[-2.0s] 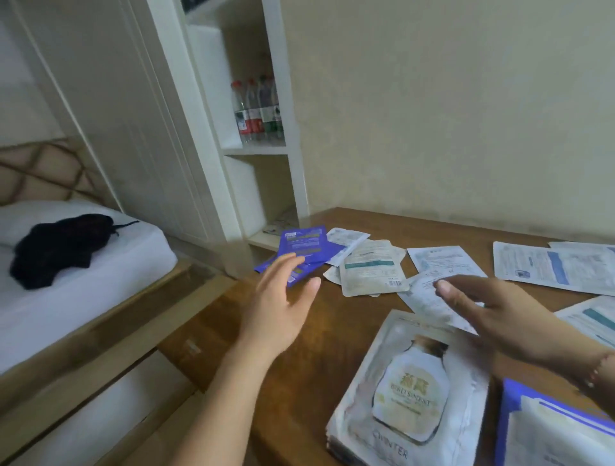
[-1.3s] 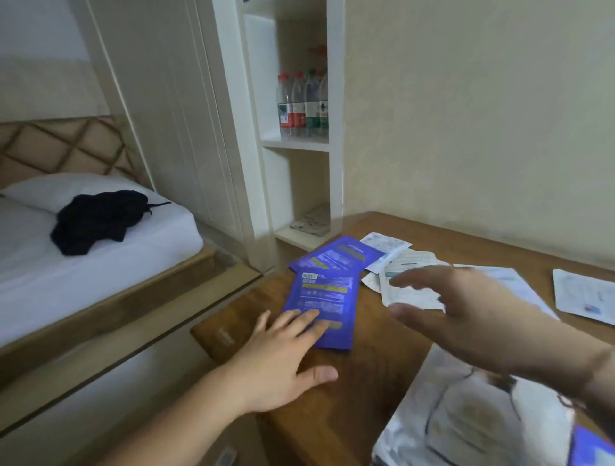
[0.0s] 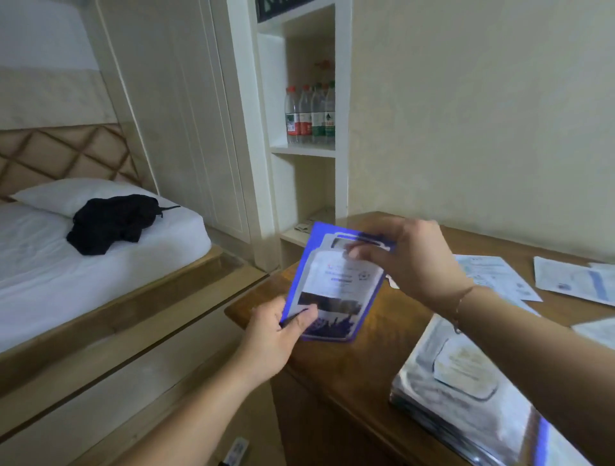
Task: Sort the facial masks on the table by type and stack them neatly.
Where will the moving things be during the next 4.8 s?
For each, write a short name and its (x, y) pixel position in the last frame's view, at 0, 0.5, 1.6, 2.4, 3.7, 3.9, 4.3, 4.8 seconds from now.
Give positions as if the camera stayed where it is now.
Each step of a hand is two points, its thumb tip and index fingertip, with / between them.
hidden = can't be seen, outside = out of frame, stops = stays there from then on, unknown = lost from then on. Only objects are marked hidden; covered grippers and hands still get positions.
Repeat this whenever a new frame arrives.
purple mask packet: (336, 283) (427, 309) outside (601, 393) stops
purple mask packet: (354, 251) (354, 251) (354, 251) (360, 248) (419, 262) (453, 264) outside outside
left hand: (318, 309)/(317, 301) (417, 387)/(407, 314) outside (364, 270)/(348, 264) (400, 281)/(402, 268) (428, 294)/(405, 236) (583, 388)/(577, 335) outside
right hand: (349, 247)/(353, 243) (438, 247)/(438, 243) outside/(614, 400) (412, 267)/(408, 258) (441, 226)/(432, 224) (480, 223)/(476, 204) outside outside

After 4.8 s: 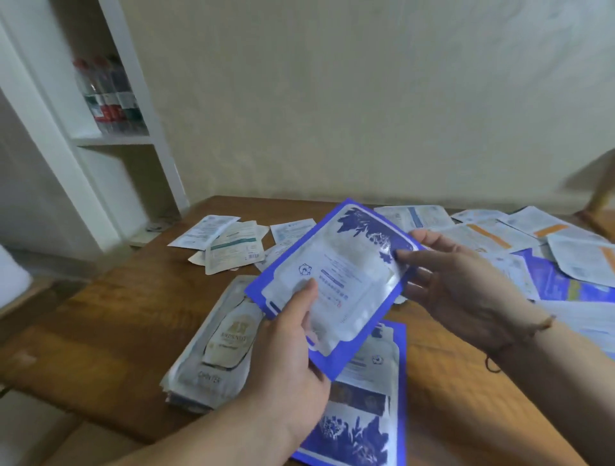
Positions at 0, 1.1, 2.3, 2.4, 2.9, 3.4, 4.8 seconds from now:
purple mask packet: (334, 283) (368, 333) (350, 385) (350, 378) (355, 366) (359, 353) (359, 353)
purple mask packet: (488, 298) (488, 298) (488, 298) (488, 298) (488, 298) hidden (610, 291)
left hand: (331, 278)/(329, 270) (351, 342)/(345, 289) outside/(378, 454) (372, 465)/(381, 460) unknown
right hand: (397, 259)/(401, 238) (397, 272)/(391, 247) (371, 339)/(364, 317) (372, 340)/(363, 319) unknown

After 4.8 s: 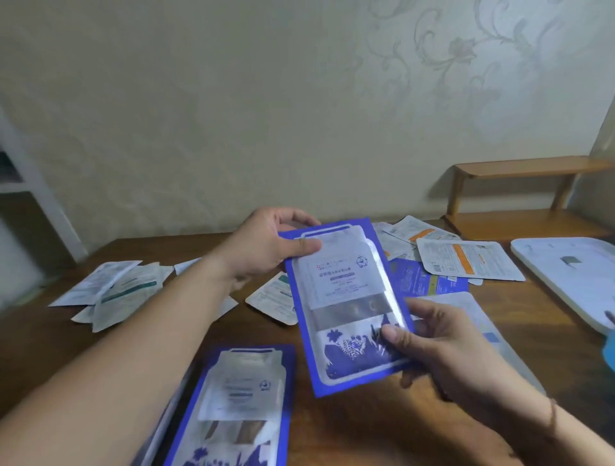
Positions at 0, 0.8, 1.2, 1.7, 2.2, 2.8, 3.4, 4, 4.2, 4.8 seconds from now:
purple mask packet: (346, 304) (192, 439) (192, 438) (203, 436) (208, 434) outside stops
purple mask packet: (426, 281) (426, 281) (426, 281) (426, 281) (426, 281) (422, 284) (397, 338) outside (403, 401) (333, 327)
left hand: (319, 246)/(319, 233) (240, 350)/(244, 341) (241, 338)/(246, 340) (248, 336)/(250, 336) (245, 335)/(247, 332) (402, 303)/(401, 276) (391, 407)/(394, 338) outside/(400, 416) outside/(413, 372) (320, 261)/(321, 247)
right hand: (383, 332)/(370, 311) outside/(259, 381) outside outside/(257, 457) outside/(261, 464) (428, 364)/(429, 326) (397, 417)/(402, 362) outside (477, 422)/(444, 402) (391, 392)/(406, 312)

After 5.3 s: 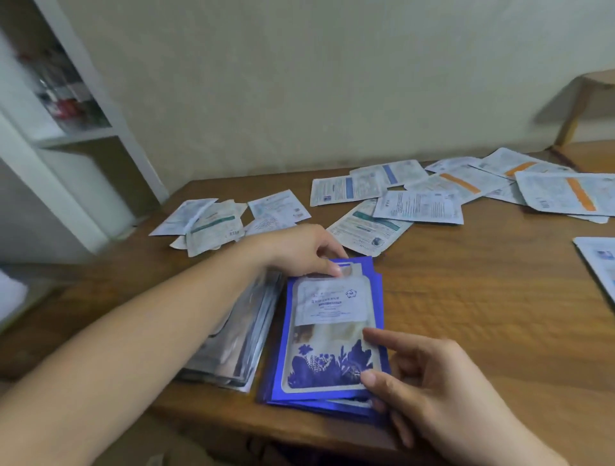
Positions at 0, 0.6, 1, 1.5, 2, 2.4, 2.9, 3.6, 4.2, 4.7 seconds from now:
blue floral mask packet with blue-striped back: (600, 264) (600, 264) (600, 264) (600, 264) (600, 264) (600, 264) (600, 264) (600, 264) outside (573, 443)
white mask packet with black text: (419, 207) (419, 207) (419, 207) (419, 207) (419, 207) (419, 207) (407, 212) (357, 218) (345, 214) (345, 214)
orange-striped white mask packet: (572, 193) (572, 193) (572, 193) (572, 193) (572, 193) (572, 193) (572, 193) (510, 215) (468, 224) (468, 224)
orange-striped white mask packet: (458, 183) (458, 183) (458, 183) (458, 183) (458, 183) (458, 183) (458, 183) (395, 185) (388, 186) (388, 186)
left hand: (345, 269)/(350, 263) (352, 273)/(351, 270) (349, 267)/(347, 253) (165, 281)/(199, 271) (182, 290)/(215, 287) (180, 254)/(202, 250) (341, 221)/(350, 202) (395, 236)/(398, 194) (486, 306)/(507, 253) outside/(535, 425)
right hand: (363, 370)/(359, 325) (359, 435)/(347, 365) (354, 419)/(361, 348) (249, 318)/(281, 320) (272, 326)/(285, 338) (298, 260)/(296, 264) (421, 224)/(433, 202) (491, 242)/(506, 214) (607, 350)/(580, 287) outside/(523, 441)

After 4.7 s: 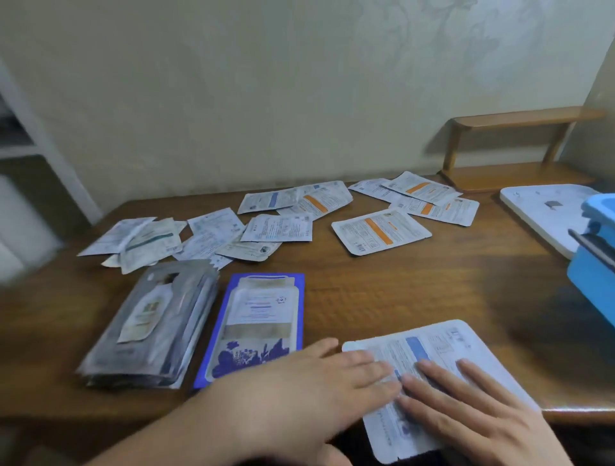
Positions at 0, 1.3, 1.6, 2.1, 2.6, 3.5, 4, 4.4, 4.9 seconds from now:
blue floral mask packet with blue-striped back: (432, 384) (357, 336) (358, 335) (344, 293) stops
green-striped white mask packet: (248, 248) (248, 248) (248, 248) (248, 248) (248, 248) (236, 240) (245, 239) (256, 238) (271, 244)
green-striped white mask packet: (150, 244) (150, 244) (150, 244) (150, 244) (150, 244) (147, 257) (133, 265) (125, 266) (127, 265)
left hand: (356, 452)/(402, 372) (356, 392)/(342, 376) (347, 368)/(338, 368) (306, 311)/(311, 304) (205, 235)/(210, 215) (143, 267)/(143, 274) (119, 282)/(124, 286) (113, 275)/(123, 278) (161, 227)/(166, 234)
right hand: (425, 435)/(395, 386) (341, 297)/(340, 280) (340, 295)/(342, 283) (332, 271)/(335, 260) (272, 244)/(266, 228) (228, 259)/(220, 242) (234, 258)/(233, 239) (251, 260)/(262, 242) (277, 256)/(287, 253)

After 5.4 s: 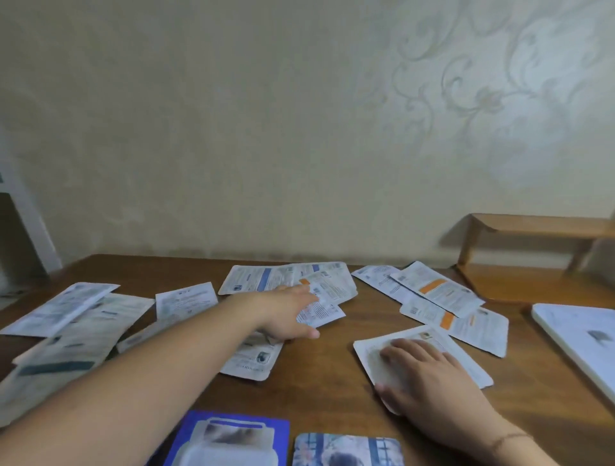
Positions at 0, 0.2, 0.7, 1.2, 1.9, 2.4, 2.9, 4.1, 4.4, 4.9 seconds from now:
blue floral mask packet with blue-striped back: (261, 279) (261, 279) (261, 279) (270, 282) (333, 306) (398, 465) outside outside (353, 460) hidden
white mask packet with black text: (319, 309) (324, 311) (360, 376) stops
orange-striped white mask packet: (423, 360) (433, 364) (497, 397) stops
orange-striped white mask packet: (325, 285) (325, 285) (321, 292) (363, 318) (366, 329) stops
left hand: (318, 330)/(318, 292) (341, 329)/(335, 297) (320, 317)/(315, 291) (286, 301)/(279, 285) (318, 300)/(321, 294) (375, 350)/(381, 338) (360, 434)/(363, 427) (343, 435)/(349, 432) (321, 320)/(316, 320) (301, 296)/(308, 286)
right hand: (375, 381)/(375, 345) (388, 378)/(388, 344) (342, 324)/(335, 297) (365, 322)/(375, 333) (381, 309)/(372, 322) outside outside outside (350, 374)/(351, 332) (325, 296)/(325, 278)

